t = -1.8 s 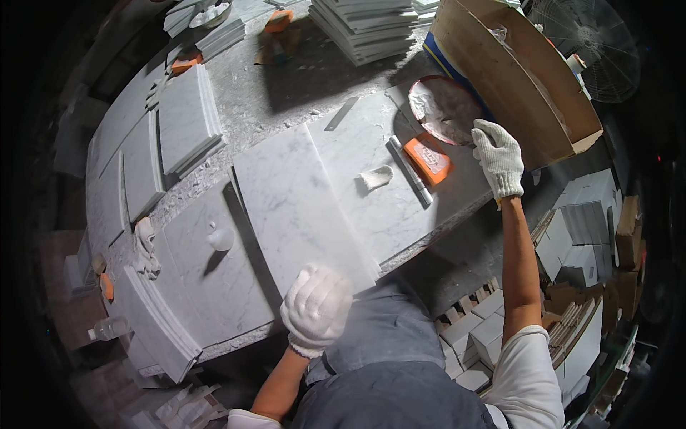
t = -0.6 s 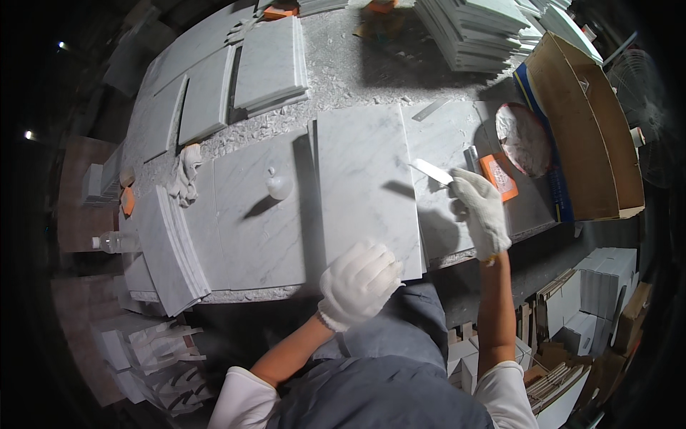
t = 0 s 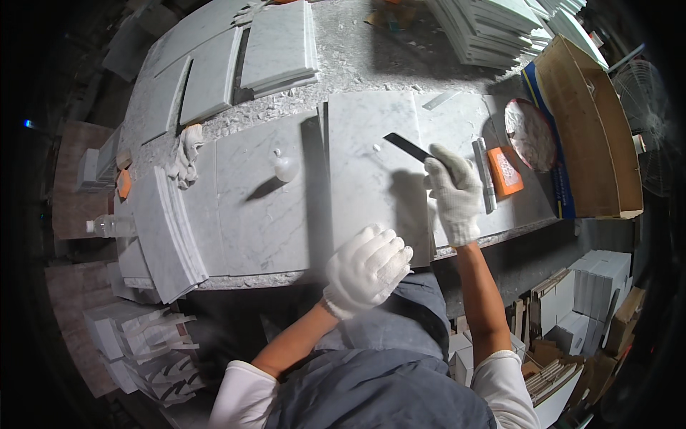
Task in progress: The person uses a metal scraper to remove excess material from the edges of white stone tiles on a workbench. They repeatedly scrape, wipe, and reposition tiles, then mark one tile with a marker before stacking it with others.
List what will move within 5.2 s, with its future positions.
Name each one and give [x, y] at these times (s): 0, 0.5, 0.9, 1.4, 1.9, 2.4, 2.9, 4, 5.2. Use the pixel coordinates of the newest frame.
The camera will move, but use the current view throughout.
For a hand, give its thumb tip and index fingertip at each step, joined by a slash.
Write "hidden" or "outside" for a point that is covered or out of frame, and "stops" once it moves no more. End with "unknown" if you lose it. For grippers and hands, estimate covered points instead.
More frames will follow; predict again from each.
metal scraper blade: [407, 148] [493, 219] [427, 174] [395, 158] [384, 152] [389, 159] [391, 157] [383, 204] [384, 203]
small translucent squeeze bottle: [285, 168] [285, 168] [290, 171] [303, 172] [304, 171] [305, 171] [306, 169] [338, 149] [338, 149]
left hand: [402, 267]/[407, 254] [296, 184]/[263, 164] [305, 167]/[288, 159] [318, 174]/[293, 163] [320, 175]/[295, 164] [321, 174]/[296, 164] [320, 172]/[297, 163] [318, 154]/[330, 134] [319, 156]/[328, 132]
right hand: [430, 166]/[435, 147] [482, 234]/[475, 228] [439, 192]/[438, 170] [406, 177]/[404, 154] [395, 171]/[391, 148] [400, 178]/[392, 158] [409, 180]/[401, 158] [393, 235]/[396, 205] [391, 234]/[396, 205]

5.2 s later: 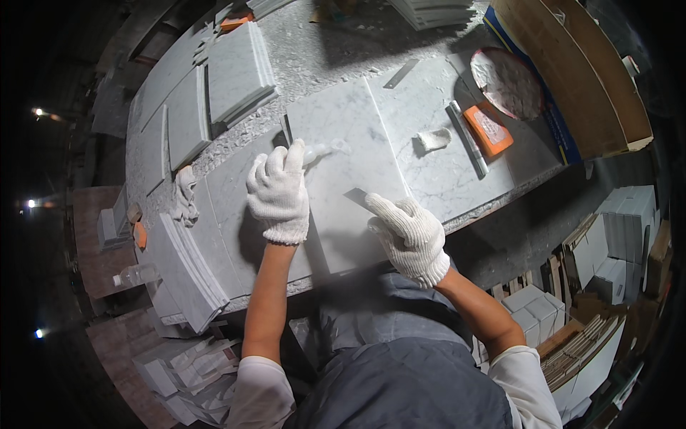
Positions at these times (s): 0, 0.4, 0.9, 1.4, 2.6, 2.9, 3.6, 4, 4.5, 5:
white marble tile: [346, 172] [346, 172] [346, 172] [348, 173] [368, 203] [369, 205] [369, 206] [367, 208] stops
metal scraper blade: [359, 197] [367, 198] [452, 202] [410, 186] [529, 112] [508, 108] [505, 106] [436, 132] [400, 126] [391, 128]
small translucent squeeze bottle: [307, 156] [250, 170] [252, 184] stops
left hand: [295, 166]/[293, 142] [263, 169]/[248, 164] [265, 190]/[239, 186] [348, 225]/[317, 199] [360, 254]/[344, 227] [357, 256]/[343, 231] [355, 255]/[344, 230] [361, 252]/[346, 229] stops
right hand: [376, 226]/[369, 196] [381, 226]/[374, 195] [450, 227]/[451, 199] [416, 198]/[415, 187] [538, 127]/[540, 117] [519, 117]/[520, 110] [519, 112]/[515, 108] [457, 135]/[451, 131] [415, 136]/[417, 120] [407, 129]/[407, 123]

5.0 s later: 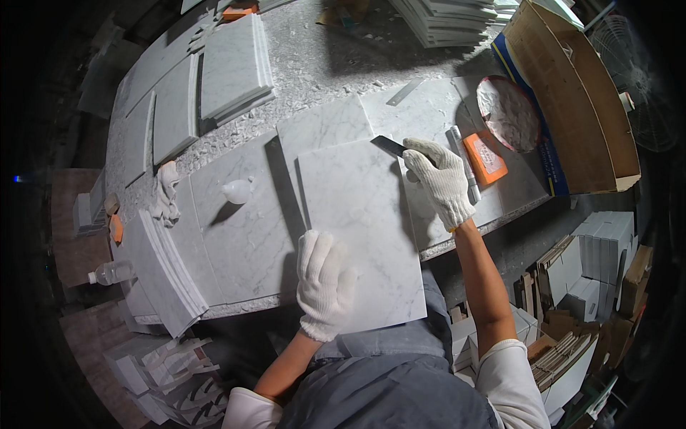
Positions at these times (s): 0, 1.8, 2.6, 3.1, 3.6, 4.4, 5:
metal scraper blade: [390, 147] [421, 144] [420, 145] [422, 145] [421, 144] [474, 189] [478, 210]
small translucent squeeze bottle: [238, 191] [339, 137] [352, 140] [352, 139] [350, 138] [244, 210] [244, 214]
left hand: [349, 270]/[339, 245] [329, 142]/[334, 123] [339, 143]/[348, 125] [336, 139]/[348, 128] [331, 141]/[346, 128] [252, 215]/[233, 210] [337, 254]/[301, 221]
right hand: [407, 151]/[406, 143] [431, 159]/[439, 147] [431, 158]/[437, 147] [430, 160]/[438, 147] [431, 158]/[438, 147] [465, 216]/[463, 193] [466, 232]/[459, 224]

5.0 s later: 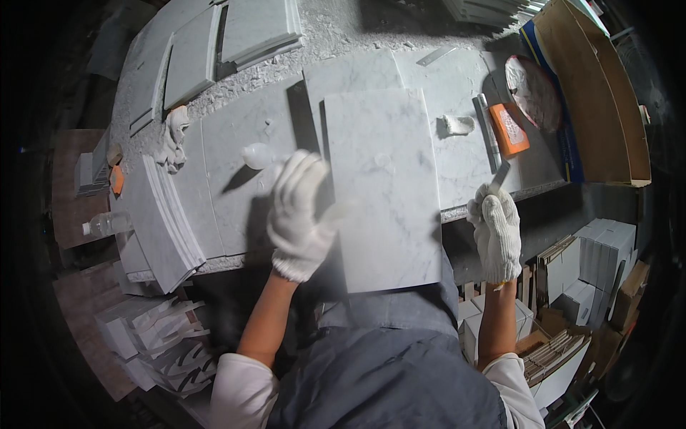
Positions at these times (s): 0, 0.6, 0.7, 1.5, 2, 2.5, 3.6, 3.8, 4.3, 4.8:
metal scraper blade: [501, 177] [507, 179] [508, 177] [402, 167] [397, 164] [385, 156] [379, 144] [375, 148] [421, 140] [470, 137]
left hand: [356, 202]/[322, 162] [396, 198]/[386, 141] [405, 211]/[393, 146] [370, 206]/[339, 166] stops
right hand: [488, 197]/[480, 190] [499, 202]/[489, 196] [493, 199]/[485, 192] [406, 202]/[413, 167] [400, 198]/[407, 162] [390, 192]/[397, 160] [402, 171]/[394, 143] [405, 168]/[389, 142] [440, 168]/[437, 138] [468, 162]/[460, 162]

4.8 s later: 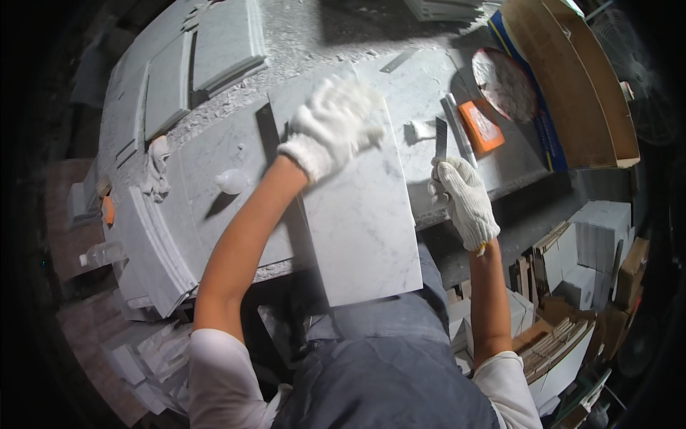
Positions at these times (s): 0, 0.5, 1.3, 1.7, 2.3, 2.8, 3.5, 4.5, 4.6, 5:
metal scraper blade: [441, 139] [393, 106] [384, 97] [379, 94] [363, 105] [375, 94] [472, 138] [552, 151] [550, 150] [533, 118]
left hand: [381, 129]/[366, 98] [351, 179]/[330, 141] [351, 181]/[329, 144] [353, 180]/[330, 142] [350, 180]/[327, 142] [349, 178]/[330, 141] [377, 218]/[379, 169] [375, 255]/[367, 219] [423, 341]/[437, 299] [402, 305]/[409, 282]
right hand: [440, 166]/[433, 166] [398, 129]/[399, 100] [392, 117]/[393, 96] [388, 114]/[389, 94] [385, 125]/[375, 105] [390, 112]/[387, 93] [479, 155]/[476, 138] [546, 186]/[555, 166] [553, 172]/[558, 154] [548, 123]/[547, 117]

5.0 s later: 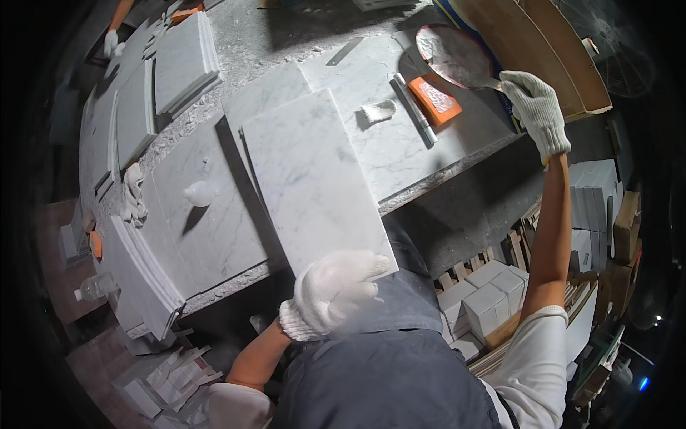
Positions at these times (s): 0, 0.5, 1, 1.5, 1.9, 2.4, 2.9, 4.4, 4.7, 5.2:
metal scraper blade: [489, 83] [476, 76] [483, 79] stops
gray and white marker: [416, 107] [416, 107] [414, 105] [406, 106] [407, 110] [419, 158] [407, 184] [378, 108] stops
left hand: [375, 289]/[381, 265] [381, 282]/[385, 256] [385, 277]/[390, 252] [386, 276]/[391, 249] [386, 276]/[391, 255] [381, 227]/[356, 191] [364, 218]/[347, 201] [334, 172]/[317, 155] stops
right hand: [504, 83]/[502, 79] [485, 69]/[485, 63] [420, 143]/[427, 123] [429, 137]/[437, 119] [426, 133]/[436, 124] [389, 185]/[375, 178] [370, 196]/[366, 187] [341, 98]/[352, 92] stops

